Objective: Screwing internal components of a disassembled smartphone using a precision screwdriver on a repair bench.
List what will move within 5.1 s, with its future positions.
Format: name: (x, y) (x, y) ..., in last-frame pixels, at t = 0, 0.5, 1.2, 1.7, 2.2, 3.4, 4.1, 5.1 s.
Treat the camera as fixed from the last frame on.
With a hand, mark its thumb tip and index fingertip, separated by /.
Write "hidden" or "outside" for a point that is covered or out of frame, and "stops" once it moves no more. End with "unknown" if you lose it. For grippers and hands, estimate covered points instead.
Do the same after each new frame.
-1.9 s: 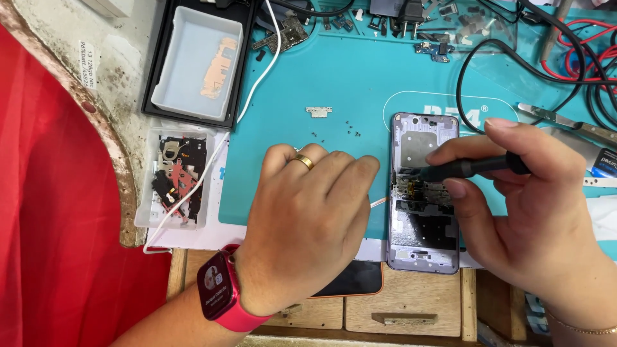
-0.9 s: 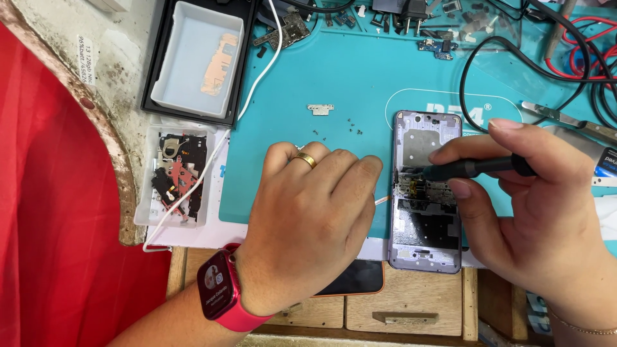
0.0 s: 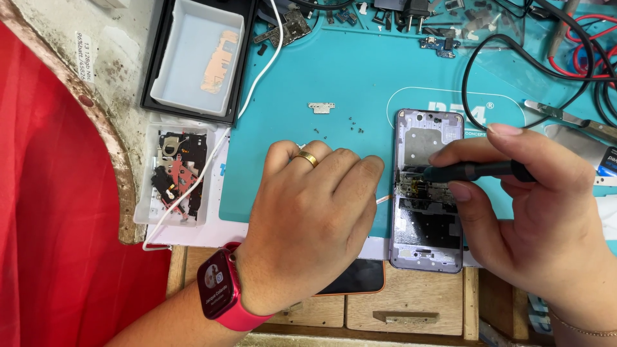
black precision screwdriver: (475, 171) (455, 177) (467, 171) (469, 171) (467, 169) (580, 143) (465, 183) (441, 191)
left hand: (356, 175)/(370, 175) (360, 175)/(368, 176) (358, 170)/(369, 175) (342, 162)/(359, 147) (257, 138)/(282, 75) (354, 168)/(349, 172) (361, 197)/(394, 174) (385, 218)/(391, 221)
right hand: (465, 184)/(498, 136) (447, 190)/(461, 145) (463, 184)/(474, 139) (441, 191)/(476, 148) (443, 185)/(464, 151) (560, 165)/(606, 71) (442, 192)/(452, 195) (433, 198)/(433, 192)

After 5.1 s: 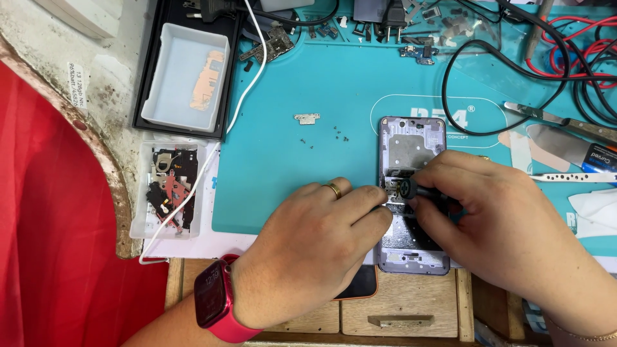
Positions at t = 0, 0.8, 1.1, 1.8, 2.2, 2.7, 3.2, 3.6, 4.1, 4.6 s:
black precision screwdriver: (426, 194) (443, 178) (443, 179) (531, 153) (420, 157) (443, 147) (498, 180) (486, 188) (485, 189) (494, 187)
left hand: (371, 223)/(377, 225) (366, 231)/(379, 234) (363, 235)/(380, 237) (392, 245)/(413, 226) (390, 246)/(400, 238) (386, 246)/(396, 236) (402, 226)/(404, 207) (404, 227)/(391, 223) (400, 224)/(389, 228) (403, 224)/(390, 221)
right hand: (419, 201)/(419, 195) (414, 196)/(431, 199) (414, 198)/(432, 198) (552, 141)/(496, 128) (443, 165)/(436, 154) (472, 151)/(475, 134) (520, 173)/(520, 137) (513, 181)/(510, 148) (512, 184)/(512, 147) (524, 184)/(523, 144)

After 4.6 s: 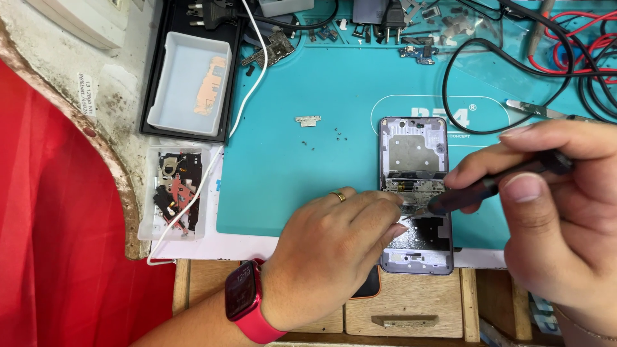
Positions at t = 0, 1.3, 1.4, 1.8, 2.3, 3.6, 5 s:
black precision screwdriver: (492, 186) (473, 187) (467, 191) (467, 185) (442, 199) (464, 189) (490, 205)
left hand: (402, 224)/(390, 221) (384, 227)/(393, 229) (383, 223)/(394, 226) (386, 224)/(398, 224) (378, 221)/(394, 226) (381, 227)/(395, 228) (384, 207)/(376, 211)
right hand: (522, 182)/(520, 142) (471, 186)/(467, 153) (472, 197)/(457, 151) (443, 205)/(453, 155) (470, 205)/(456, 199) (459, 208)/(474, 166) (474, 217)/(515, 190)

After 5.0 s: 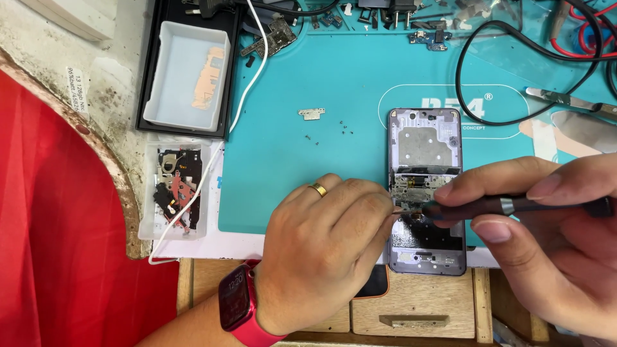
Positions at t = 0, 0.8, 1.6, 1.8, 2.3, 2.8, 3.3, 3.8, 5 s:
black precision screwdriver: (506, 205) (503, 190) (444, 200) (455, 195) (465, 190) (459, 195) (460, 190) (458, 191) (537, 136)
left hand: (391, 207)/(382, 212) (379, 196)/(388, 183) (378, 217)/(394, 203) (383, 219)/(395, 206) (386, 223)/(394, 207) (382, 220)/(395, 204) (383, 220)/(396, 205) (385, 223)/(398, 205) (277, 150)/(299, 116)
right hand: (489, 218)/(535, 190) (485, 203)/(531, 152) (463, 209)/(451, 181) (452, 212)/(463, 157) (448, 211)/(472, 166) (457, 207)/(460, 162) (456, 205)/(467, 152) (450, 207)/(467, 158) (571, 135)/(521, 116)

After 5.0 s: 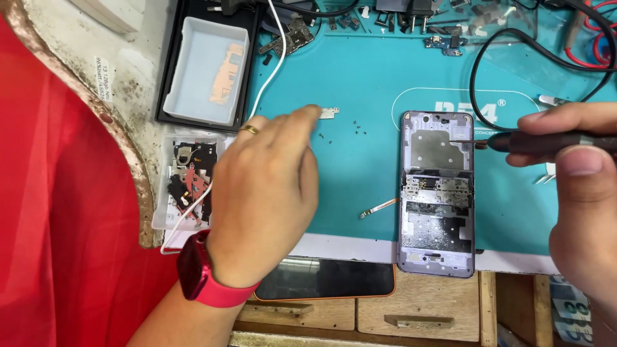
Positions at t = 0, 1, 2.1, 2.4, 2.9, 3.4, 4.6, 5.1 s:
black precision screwdriver: (550, 144) (392, 164) (500, 205) (509, 203) (509, 203) (521, 194) (517, 173) (516, 171)
left hand: (293, 147)/(316, 115) (307, 139)/(324, 111) (401, 200)/(392, 200) (400, 198)/(390, 197) (400, 197)/(388, 199) (399, 196)/(384, 196) (397, 191)/(380, 196) (400, 199)/(380, 203)
right hand: (584, 143)/(534, 123) (425, 180)/(422, 188) (544, 214)/(545, 198) (560, 214)/(560, 197) (556, 213)/(553, 197) (572, 206)/(565, 180) (505, 189)/(520, 141) (481, 189)/(508, 145)

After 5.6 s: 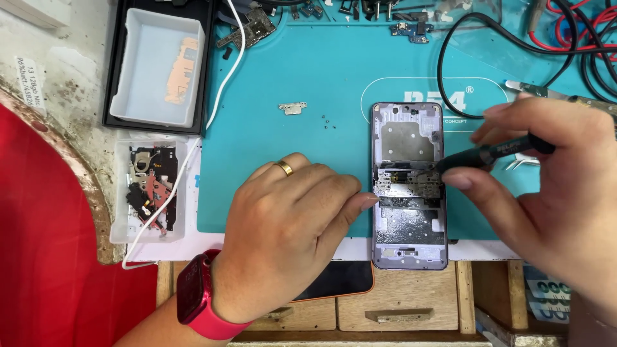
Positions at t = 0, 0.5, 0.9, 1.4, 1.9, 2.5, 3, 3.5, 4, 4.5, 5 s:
black precision screwdriver: (490, 154) (487, 155) (485, 159) (484, 160) (488, 194) (471, 201) (477, 199) (509, 155) (504, 150) stops
left hand: (373, 196)/(348, 203) (368, 193)/(344, 201) (366, 192)/(350, 197) (367, 192)/(352, 200) (373, 201)/(357, 206) (370, 201)/(362, 203) (375, 204)/(360, 203) (371, 198)/(352, 205) (371, 200)/(354, 205) (371, 200)/(356, 205) (359, 215)/(365, 222)
right hand: (453, 173)/(486, 116) (461, 171)/(486, 121) (469, 177)/(489, 121) (468, 178)/(483, 125) (481, 215)/(520, 183) (472, 224)/(502, 187) (483, 223)/(508, 185) (496, 167)/(523, 98) (488, 164)/(516, 104) (494, 163)/(510, 105) (494, 169)/(512, 116)

